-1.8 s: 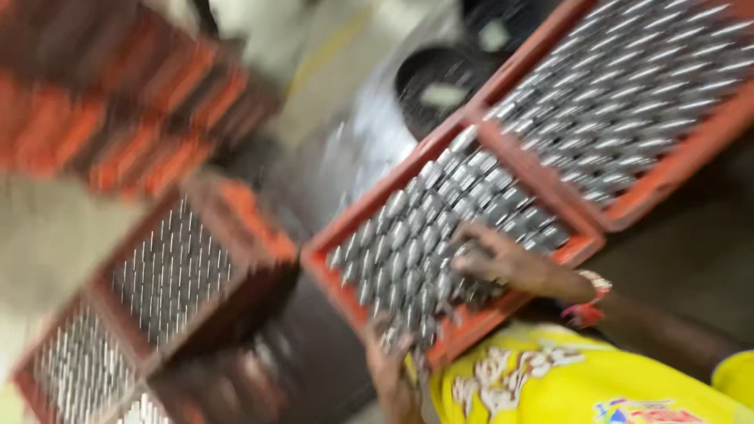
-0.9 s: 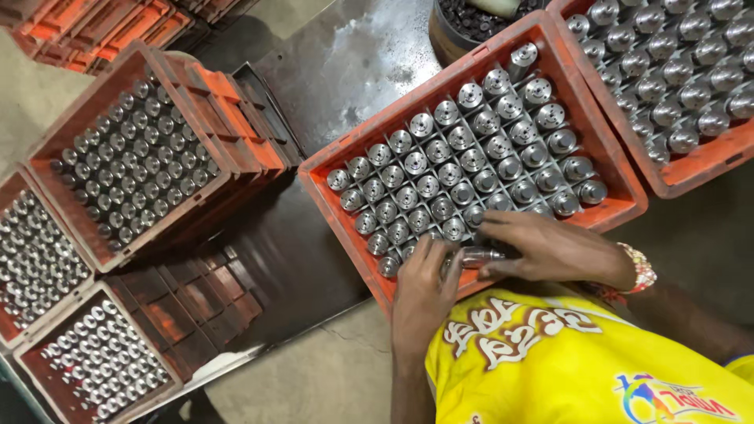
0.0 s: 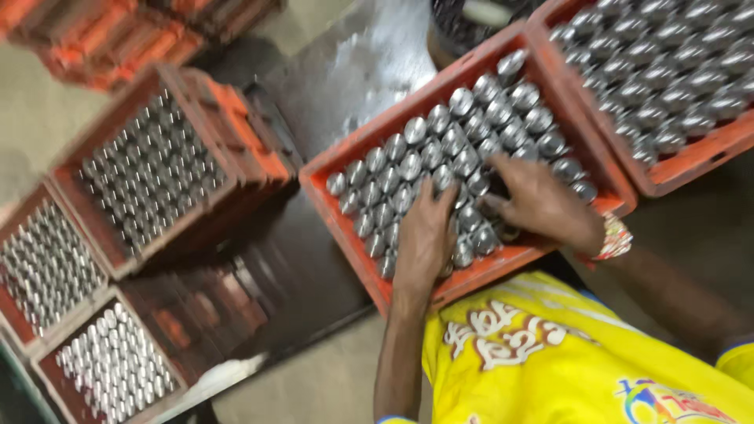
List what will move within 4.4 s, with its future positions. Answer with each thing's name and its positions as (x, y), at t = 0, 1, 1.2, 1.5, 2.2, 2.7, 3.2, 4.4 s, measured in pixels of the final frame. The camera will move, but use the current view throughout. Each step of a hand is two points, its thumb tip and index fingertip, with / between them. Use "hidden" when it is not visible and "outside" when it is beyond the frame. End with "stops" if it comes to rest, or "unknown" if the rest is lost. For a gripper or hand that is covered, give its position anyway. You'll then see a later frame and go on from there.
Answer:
pair of steel cylinders: hidden (531, 187) (568, 173) (499, 184) (495, 207) hidden hidden hidden
pair of steel cylinders: hidden hidden hidden (450, 199) (473, 217) hidden hidden hidden
left hand: (447, 221)/(455, 186) (433, 188)/(424, 161) (430, 205)/(408, 182) (463, 209)/(450, 186) (470, 230)/(475, 208) (479, 234)/(468, 203) (473, 236)/(463, 203) (501, 262)/(493, 234)
right hand: (485, 200)/(486, 165) (524, 198)/(527, 172) (568, 184)/(557, 148) (493, 198)/(505, 173) (493, 220)/(502, 197) (511, 236)/(522, 199) (516, 235)/(519, 211) (542, 259)/(537, 227)

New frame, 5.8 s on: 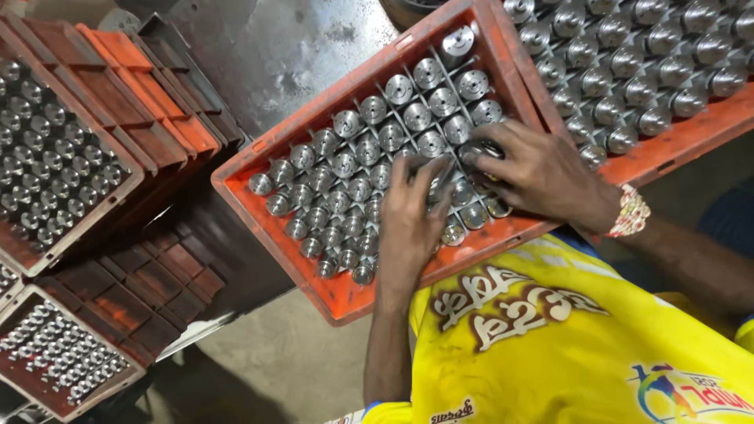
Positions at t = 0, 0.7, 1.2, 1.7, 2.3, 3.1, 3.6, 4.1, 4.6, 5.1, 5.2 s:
pair of steel cylinders: hidden hidden hidden hidden hidden (518, 214) (525, 184) hidden hidden hidden hidden
pair of steel cylinders: hidden hidden hidden hidden hidden (436, 261) (469, 233) (472, 238) stops
left hand: (449, 189)/(443, 159) (441, 188)/(446, 161) (456, 205)/(462, 189) (460, 219)/(457, 188) (462, 207)/(463, 185) (454, 263)/(445, 231) (490, 249)/(475, 223) (483, 249)/(459, 227) (483, 237)/(453, 238) (492, 249)/(468, 237) (491, 248)/(469, 239)
right hand: (488, 182)/(481, 158) (489, 199)/(507, 163) (485, 208)/(502, 177) (504, 215)/(499, 189) (510, 220)/(514, 196) (544, 241)/(545, 212) (532, 164)/(533, 149) (500, 175)/(506, 122) (593, 184)/(572, 145) (528, 171)/(500, 155) (526, 169)/(499, 155)

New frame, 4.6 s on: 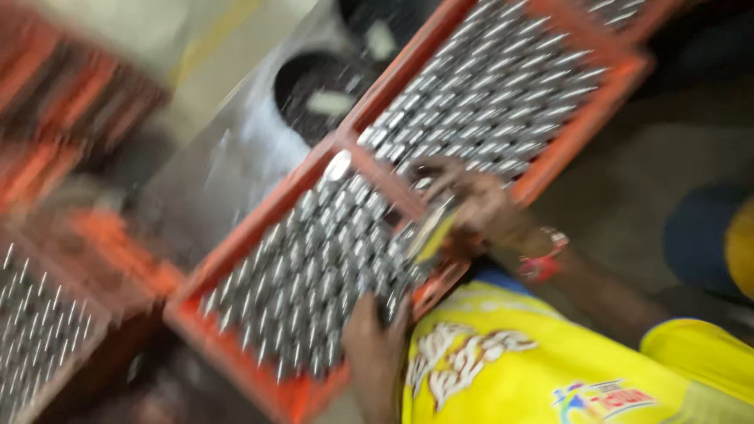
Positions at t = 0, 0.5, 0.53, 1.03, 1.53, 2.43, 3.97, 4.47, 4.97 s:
black tub wrapped in brown tape: (323, 100) (323, 100) (323, 100) (323, 100) (323, 100) (323, 100) (323, 100) (327, 100) (279, 93)
white plastic rod: (329, 104) (329, 104) (329, 104) (329, 104) (329, 104) (329, 104) (329, 104) (329, 104) (289, 82)
left hand: (406, 301)/(383, 309) (408, 307)/(385, 302) (408, 307)/(386, 303) (409, 290)/(388, 289) (401, 278)/(387, 283) (421, 271)/(420, 251) (356, 308)/(349, 305) unknown
right hand: (440, 233)/(425, 210) (419, 238)/(392, 231) (418, 236)/(392, 231) (421, 254)/(419, 249) (455, 237)/(438, 216) (422, 209)/(417, 198) (311, 44)/(321, 19) (266, 28)/(271, 17) (253, 12)/(260, 12)

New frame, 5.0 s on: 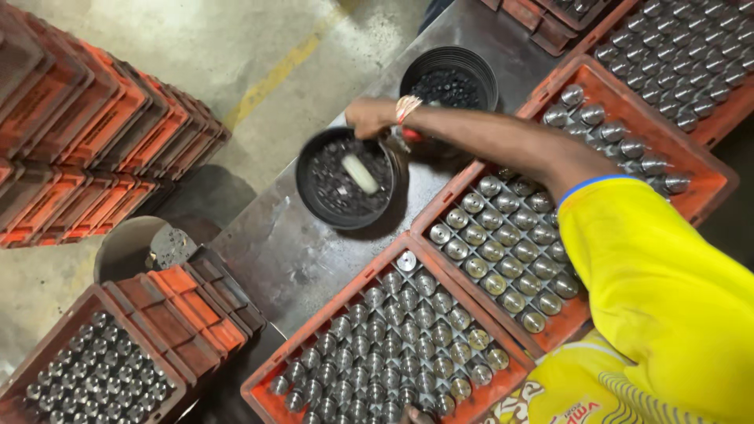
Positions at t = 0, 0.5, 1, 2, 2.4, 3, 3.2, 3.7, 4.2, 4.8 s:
black tub wrapped in brown tape: (348, 179) (549, 153) (570, 233) (557, 202) stops
white plastic rod: (359, 174) (533, 185) (573, 270) (573, 270) (573, 270) (573, 270) (573, 270) (573, 270) (573, 270) hidden
handful of small dark caps: hidden hidden hidden hidden (573, 332) (593, 378) outside outside outside outside
left hand: (412, 400)/(407, 397) outside outside outside outside (423, 415)/(428, 390) outside/(387, 393) outside outside outside
right hand: (344, 144)/(348, 138) (581, 172)/(581, 156) (586, 378)/(606, 332) (478, 333)/(471, 274) (488, 319)/(488, 297) (597, 326)/(572, 357) (408, 399)/(404, 413) outside outside outside

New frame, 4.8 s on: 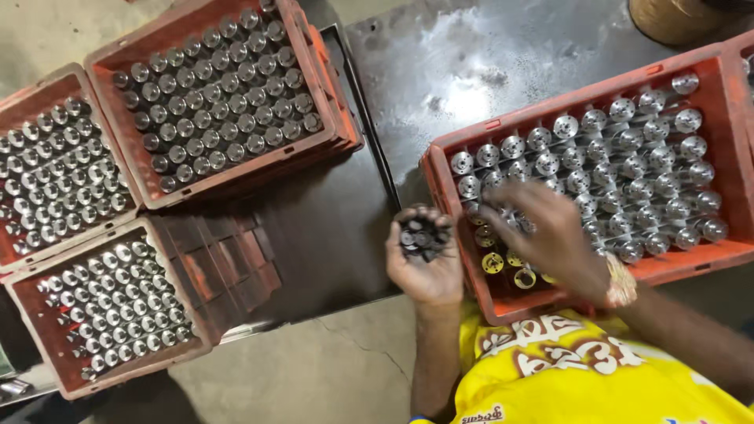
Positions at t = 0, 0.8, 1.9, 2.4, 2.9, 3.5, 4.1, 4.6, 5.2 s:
handful of small dark caps: (423, 237) (423, 235) (423, 232) (428, 230) (441, 241) (440, 237) (436, 232) (457, 239) (462, 222)
left hand: (393, 227)/(411, 217) (395, 225)/(410, 201) (397, 221)/(412, 206) (403, 216)/(419, 199) (416, 232)/(435, 206) (418, 227)/(435, 205) (414, 219)/(429, 195) (439, 225)/(461, 204) (439, 209)/(459, 190)
right hand: (485, 217)/(489, 200) (470, 255)/(448, 238) (490, 155)/(497, 149) (519, 202)/(497, 170) (493, 259)/(469, 238) (524, 155)/(531, 141) (527, 182)/(521, 148) (481, 261)/(477, 245) (547, 162)/(551, 143)

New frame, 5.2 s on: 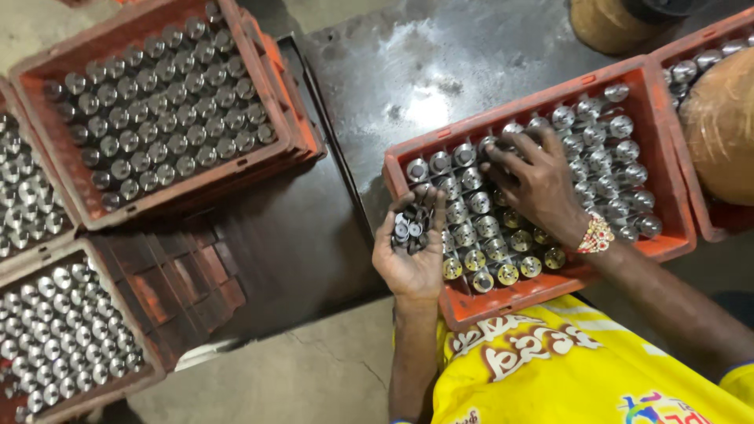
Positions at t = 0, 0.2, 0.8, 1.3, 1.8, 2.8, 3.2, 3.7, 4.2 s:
handful of small dark caps: (411, 228) (416, 228) (424, 227) (425, 225) (444, 228) (451, 227) stops
left hand: (388, 216)/(406, 198) (396, 214)/(415, 187) (404, 215)/(424, 193) (405, 211)/(425, 185) (427, 214)/(424, 180) (437, 205)/(448, 174) (443, 205)/(472, 180) stops
right hand: (490, 168)/(492, 149) (478, 182)/(481, 169) (515, 146)/(522, 134) (505, 171)/(508, 159) (496, 208)/(502, 195) (476, 223)/(475, 208) (575, 112)/(577, 105) (574, 115)/(579, 110) (577, 108)/(572, 100)

